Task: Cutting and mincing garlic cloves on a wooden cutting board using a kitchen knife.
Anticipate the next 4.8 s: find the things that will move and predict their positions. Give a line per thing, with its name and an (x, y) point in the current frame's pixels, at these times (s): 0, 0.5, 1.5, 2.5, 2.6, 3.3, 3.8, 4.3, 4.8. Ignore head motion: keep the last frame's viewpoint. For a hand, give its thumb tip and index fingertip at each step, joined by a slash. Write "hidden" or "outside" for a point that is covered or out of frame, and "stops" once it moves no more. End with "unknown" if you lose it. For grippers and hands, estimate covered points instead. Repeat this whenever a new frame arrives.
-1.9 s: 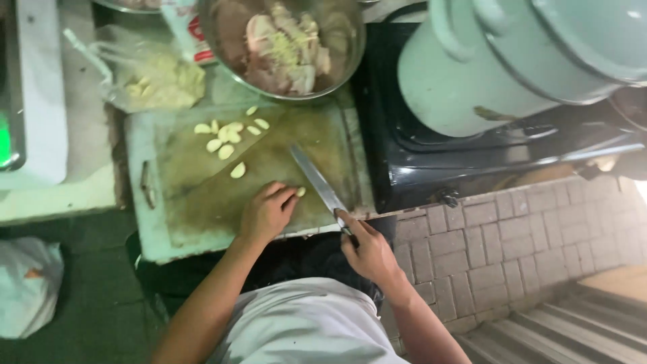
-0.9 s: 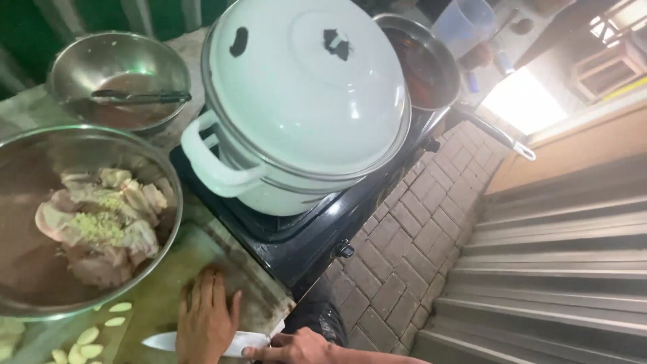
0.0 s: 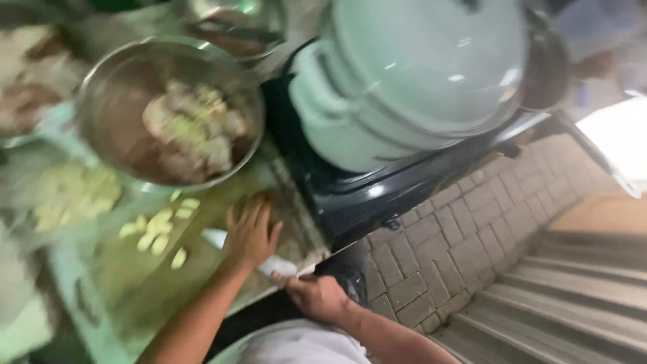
kitchen knife: (271, 265) (254, 270) (283, 263) (254, 291) (252, 291) (241, 293) (238, 292) (257, 298) (264, 293)
peeled garlic clove: hidden (240, 274) (231, 251) stops
peeled garlic clove: (179, 259) (179, 259) (179, 259) (234, 282) (235, 283) hidden hidden hidden hidden
left hand: (279, 224)/(269, 199) (237, 283)/(232, 278) (232, 259)/(230, 258) (233, 290)/(229, 290) (231, 293)/(228, 291) (231, 299)/(226, 295) (230, 298)/(226, 296) (268, 256)/(249, 226) (270, 241)/(255, 215)
right hand: (290, 293)/(277, 277) (283, 309)/(269, 286) (301, 308)/(293, 274) (286, 335)/(271, 306) (286, 333)/(270, 306) (285, 330)/(260, 306) (283, 322)/(258, 306) (284, 320)/(259, 304) (288, 305)/(289, 308)

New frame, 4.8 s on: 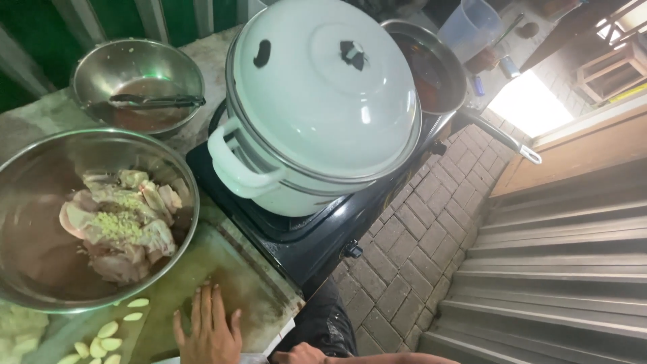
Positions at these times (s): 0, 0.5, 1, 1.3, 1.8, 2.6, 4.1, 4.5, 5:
kitchen knife: (248, 360) (260, 349) outside outside (245, 359) (238, 304) (243, 295) stops
left hand: (238, 309)/(215, 286) (231, 301)/(210, 281) (241, 315)/(209, 288) outside/(148, 363) outside outside outside outside outside
right hand: outside (285, 357)/(277, 356) outside outside outside/(248, 360) (274, 348)/(258, 323) unknown

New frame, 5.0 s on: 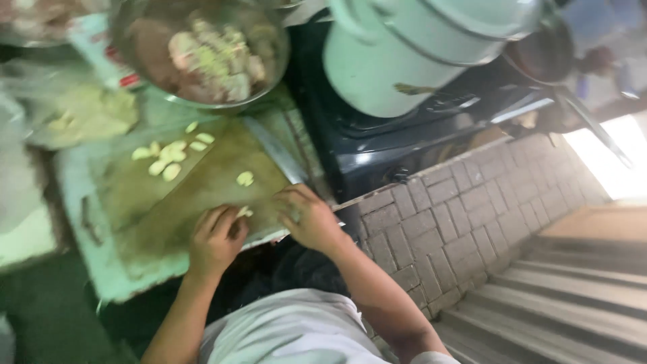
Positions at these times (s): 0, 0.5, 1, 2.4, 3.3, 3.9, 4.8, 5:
kitchen knife: (285, 162) (285, 162) (285, 162) (284, 161) (263, 209) (269, 220) (266, 214) (265, 213)
peeled garlic clove: (245, 179) (245, 179) (245, 179) (251, 178) (250, 207) hidden hidden hidden
peeled garlic clove: (244, 212) (248, 218) (234, 187) hidden (248, 210) hidden hidden hidden
left hand: (239, 215)/(237, 208) (243, 222)/(242, 217) (233, 191)/(232, 186) (252, 186)/(250, 179) (253, 215)/(249, 213) stops
right hand: (276, 214)/(273, 200) (260, 217)/(252, 208) (302, 208)/(304, 209) (307, 213)/(307, 186) (295, 255)/(281, 226) (298, 258)/(283, 229) (297, 249)/(285, 227) (297, 250)/(284, 228)

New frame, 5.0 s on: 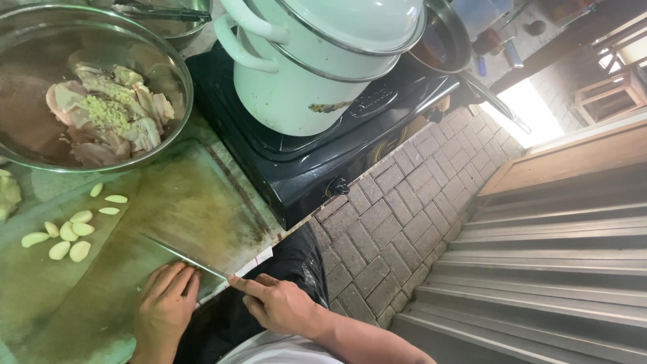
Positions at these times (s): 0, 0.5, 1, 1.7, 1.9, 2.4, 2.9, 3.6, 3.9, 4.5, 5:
kitchen knife: (205, 267) (207, 268) (194, 264) (188, 256) (186, 257) (186, 258) (189, 258) (192, 258) (190, 259) (195, 259) (193, 264)
right hand: (248, 297)/(229, 278) (243, 296)/(228, 276) (231, 288)/(212, 269) (228, 285)/(210, 270) (223, 286)/(206, 269) (219, 290)/(203, 271) (225, 289)/(208, 270) (225, 286)/(208, 266) (227, 284)/(208, 263) (224, 286)/(209, 267) (226, 290)/(209, 270)

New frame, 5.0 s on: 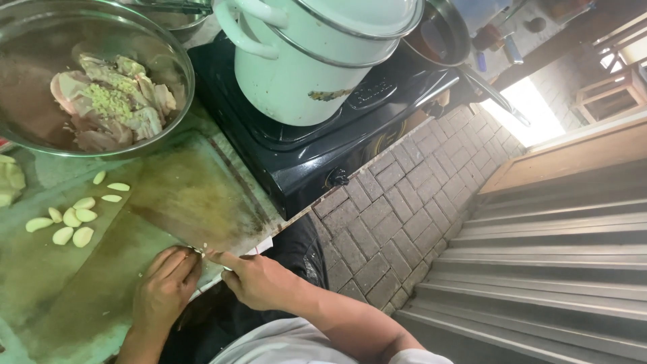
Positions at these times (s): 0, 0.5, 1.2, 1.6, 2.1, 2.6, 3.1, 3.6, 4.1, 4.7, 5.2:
kitchen knife: (194, 248) (191, 243) (176, 246) (178, 249) (182, 246) (185, 252) (188, 246) (187, 250) (188, 249) (178, 256) (169, 243)
left hand: (201, 259)/(200, 255) (200, 260)/(199, 255) (196, 260)/(196, 256) (191, 258)/(191, 259) (192, 259)/(191, 260) (193, 258)/(193, 259) (198, 258)/(195, 260) (198, 259)/(194, 261) (198, 265)/(192, 261) (187, 264)/(183, 265) (187, 268)/(184, 265)
right hand: (226, 274)/(210, 254) (224, 271)/(210, 252) (209, 271)/(193, 256) (215, 280)/(203, 266) (214, 277)/(199, 257) (216, 278)/(206, 265) (226, 276)/(209, 255) (221, 277)/(206, 254) (224, 277)/(207, 256) (215, 283)/(208, 271) (205, 278)/(191, 261)

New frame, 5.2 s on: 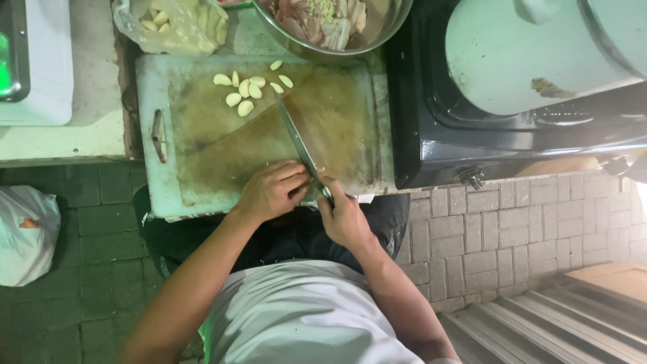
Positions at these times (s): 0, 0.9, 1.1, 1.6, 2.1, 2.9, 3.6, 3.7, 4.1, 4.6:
kitchen knife: (305, 157) (301, 161) (297, 160) (304, 162) (307, 166) (309, 167) (306, 163) (306, 165) (299, 159) (291, 157)
left hand: (311, 186)/(309, 181) (305, 184)/(306, 181) (304, 183)/(305, 180) (301, 184)/(304, 181) (295, 184)/(298, 180) (291, 185)/(296, 181) (286, 188)/(297, 180) (287, 188)/(297, 180) (289, 187)/(297, 183) (290, 187)/(295, 185)
right hand: (318, 203)/(314, 182) (318, 204)/(313, 184) (314, 200)/(309, 181) (315, 202)/(313, 182) (319, 207)/(316, 179) (317, 203)/(317, 180) (316, 201)/(314, 178) (315, 201)/(313, 176) (309, 196)/(310, 185) (302, 195)/(300, 181)

